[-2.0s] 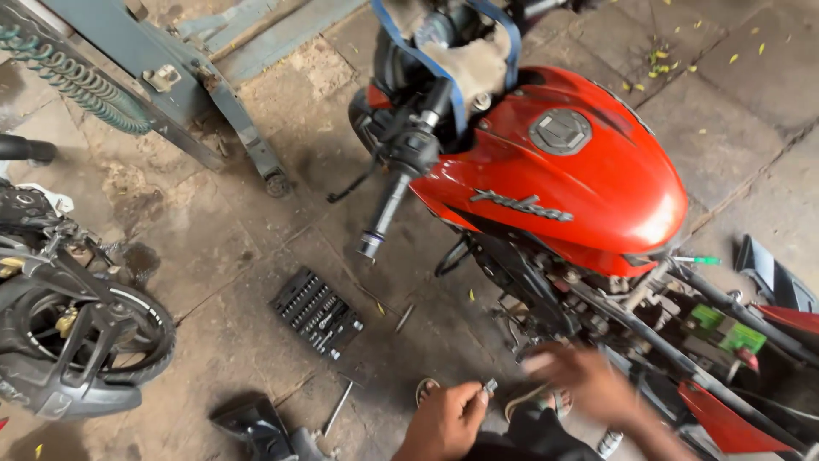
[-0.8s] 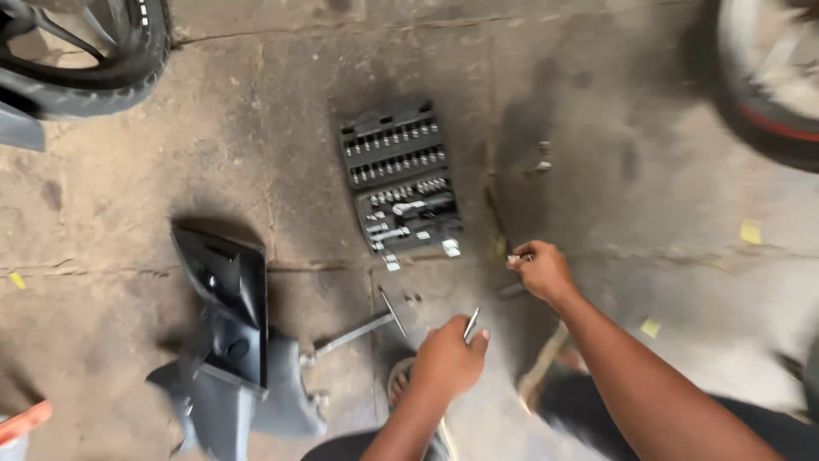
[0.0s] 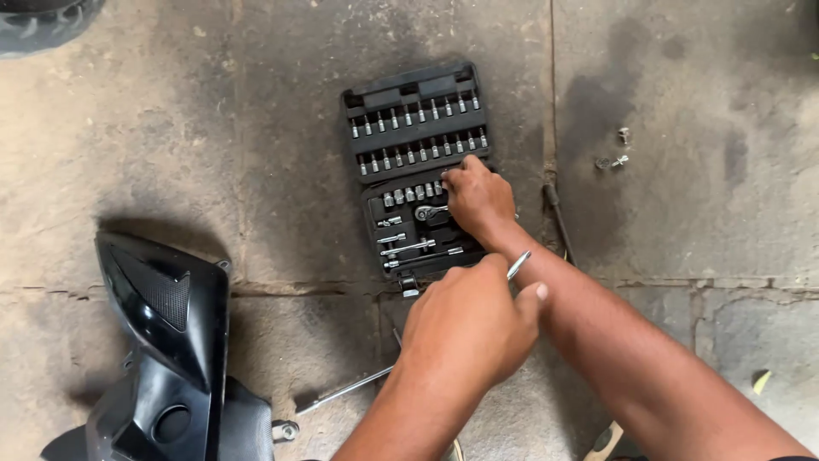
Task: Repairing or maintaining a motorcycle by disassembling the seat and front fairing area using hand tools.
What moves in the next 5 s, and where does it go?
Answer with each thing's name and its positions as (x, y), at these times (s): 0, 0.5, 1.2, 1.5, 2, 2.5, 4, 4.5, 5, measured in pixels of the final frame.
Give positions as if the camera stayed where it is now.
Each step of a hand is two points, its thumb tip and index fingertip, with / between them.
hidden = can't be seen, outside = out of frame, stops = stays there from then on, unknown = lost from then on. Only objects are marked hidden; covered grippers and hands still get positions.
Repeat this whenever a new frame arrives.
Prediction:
black-handled socket driver: (517, 266) (541, 291) (544, 289) (545, 285) (530, 289) (537, 283) (550, 271) (541, 275) (552, 256)
small chrome socket: (445, 183) (414, 179) (409, 191) (409, 187) stops
left hand: (539, 297)/(499, 296) (559, 331)/(518, 314) (566, 330)/(527, 310) (568, 328)/(528, 310) (555, 333)/(508, 315) (555, 330)/(511, 315) (571, 322)/(527, 318) (560, 323)/(517, 310) (565, 306)/(524, 302)
right hand: (450, 181)/(445, 178) (441, 182)/(442, 167) (442, 185)/(443, 174) (444, 168)/(452, 162) (590, 185)/(605, 174) (450, 141)/(455, 128) (459, 113)/(471, 109) (464, 121)/(468, 110) (404, 144)/(409, 125)

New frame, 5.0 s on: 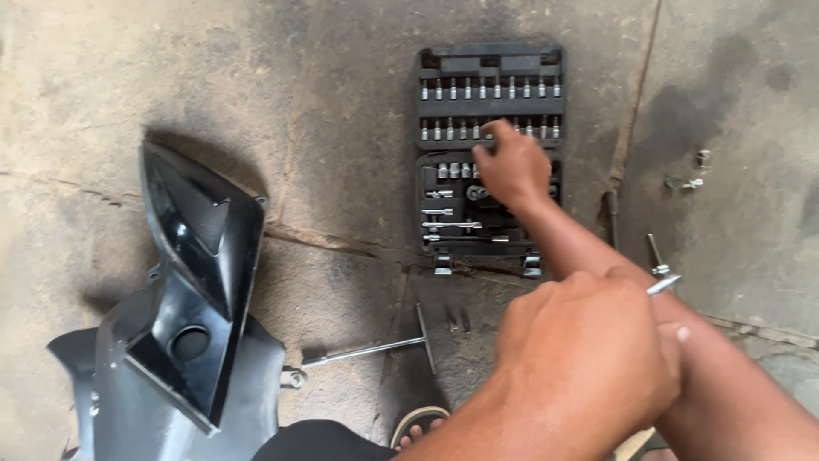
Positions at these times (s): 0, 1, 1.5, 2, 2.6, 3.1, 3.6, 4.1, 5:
black-handled socket driver: (662, 286) (557, 217) (602, 256) (542, 268) hidden hidden hidden hidden hidden
chrome sliding T-bar: (658, 261) hidden hidden (623, 300) hidden hidden hidden hidden hidden
chrome bit socket: (450, 131) (621, 200) (728, 255) (570, 193) hidden hidden hidden hidden hidden
left hand: (674, 339)/(614, 327) (571, 220)/(538, 250) (610, 270)/(555, 290) (549, 307)/(544, 278) unknown
right hand: (480, 147)/(488, 130) (604, 179)/(594, 184) (647, 264)/(637, 260) (584, 316)/(578, 314) unknown

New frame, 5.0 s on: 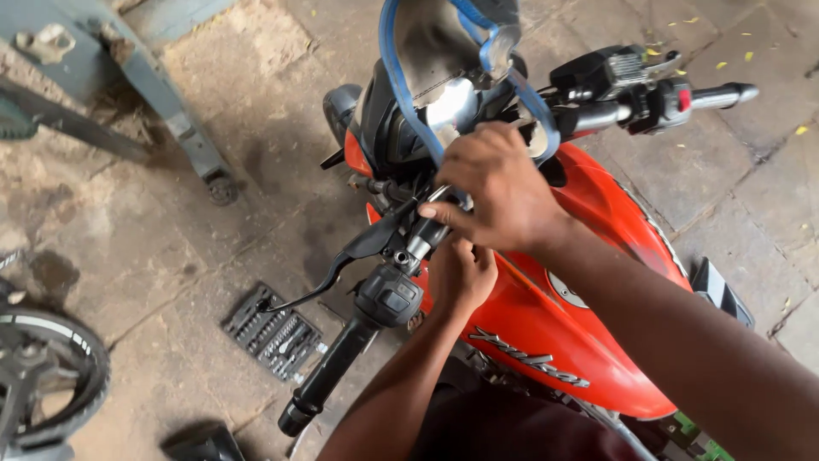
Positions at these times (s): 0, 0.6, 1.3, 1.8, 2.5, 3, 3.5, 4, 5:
black-handled socket driver: (476, 243) (457, 181) (483, 211) (492, 218) (484, 226) (486, 219) (488, 211) (487, 222) hidden
chrome sliding T-bar: (443, 191) (478, 198) (470, 193) (492, 173) (433, 201) (495, 249) (481, 192) (495, 180) hidden
left hand: (485, 242)/(479, 252) (503, 245)/(483, 219) (490, 235)/(488, 244) (498, 229)/(495, 235) (498, 228)/(493, 235) (506, 235)/(498, 229) (500, 228)/(493, 234) (498, 232)/(491, 221) (506, 247)/(480, 216)
right hand: (436, 205)/(435, 187) (449, 242)/(480, 203) (492, 151)/(465, 189) (474, 171)/(478, 166) (464, 217)/(446, 207) (466, 256)/(492, 250) (518, 143)/(480, 186) (526, 152)/(477, 186) (452, 234)/(443, 192)

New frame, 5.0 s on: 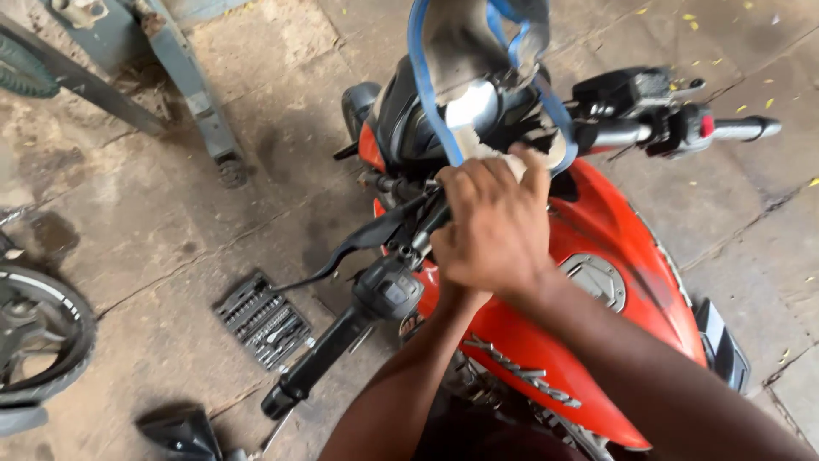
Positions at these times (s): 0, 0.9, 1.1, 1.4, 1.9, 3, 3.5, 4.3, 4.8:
black-handled socket driver: hidden (504, 228) (498, 219) (497, 229) hidden hidden hidden (560, 161) (549, 175)
chrome sliding T-bar: hidden (503, 209) (476, 200) (490, 213) (490, 203) (437, 242) (469, 225) (598, 140) (572, 150)
left hand: (507, 247)/(485, 211) (510, 237)/(504, 230) (513, 238)/(506, 236) (511, 244)/(506, 243) (504, 248)/(499, 239) (455, 248)/(475, 230) (497, 252)/(484, 239) (546, 200)/(552, 203) (542, 199)/(541, 201)
right hand: (454, 221)/(451, 177) (551, 160)/(494, 195) (518, 171)/(487, 198) (560, 183)/(489, 206) (474, 203)/(478, 182) (395, 233)/(441, 228) (422, 242)/(454, 223) (591, 102)/(536, 120) (551, 134)/(568, 102)

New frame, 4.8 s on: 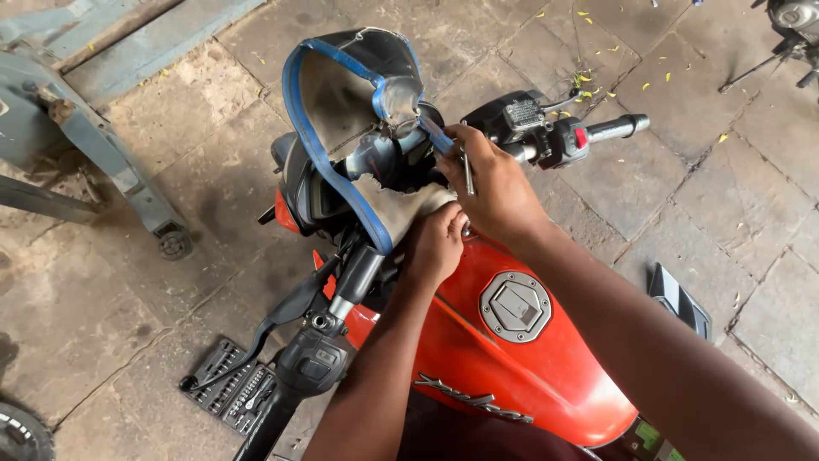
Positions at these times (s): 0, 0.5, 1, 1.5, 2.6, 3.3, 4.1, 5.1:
black-handled socket driver: (461, 192) (465, 201) (454, 177) (459, 180) (452, 187) (445, 167) (439, 184) (437, 189)
chrome sliding T-bar: (467, 170) (452, 157) (437, 143) (441, 161) (518, 202) (539, 316) (551, 341) (551, 341)
left hand: (466, 212)/(467, 213) (470, 213)/(466, 212) (468, 211)/(467, 213) (469, 200)/(467, 193) (475, 201)/(457, 195) (469, 183)/(460, 174) (469, 193)/(464, 179) (474, 193)/(458, 179)
right hand: (444, 160)/(453, 127) (456, 143)/(466, 142) (416, 186)/(451, 182) (465, 117)/(438, 144) (529, 200)/(512, 230) (528, 324)/(542, 316) (442, 193)/(446, 176) (429, 201)/(429, 169)

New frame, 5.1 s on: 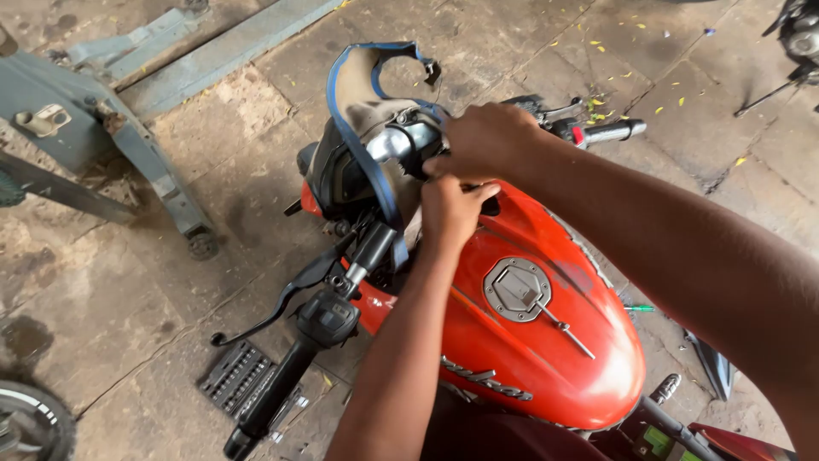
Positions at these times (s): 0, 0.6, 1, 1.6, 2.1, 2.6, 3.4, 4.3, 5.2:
black-handled socket driver: (458, 179) (466, 185) (454, 180) (479, 189) (477, 196) (484, 201) (486, 189) (472, 157) (476, 144)
left hand: (493, 184)/(478, 171) (496, 180)/(475, 167) (475, 189)/(466, 185) (477, 202)/(479, 201) (484, 206)/(483, 205) (490, 202)/(490, 197) (492, 197)/(484, 186) (500, 195)/(491, 191) (503, 196)/(482, 204)
right hand: (450, 188)/(451, 159) (441, 171)/(481, 163) (445, 137)/(448, 144) (461, 115)/(470, 151) (452, 125)/(458, 160) (476, 185)/(466, 171) (487, 178)/(474, 163) (455, 156)/(455, 147) (461, 157)/(456, 146)

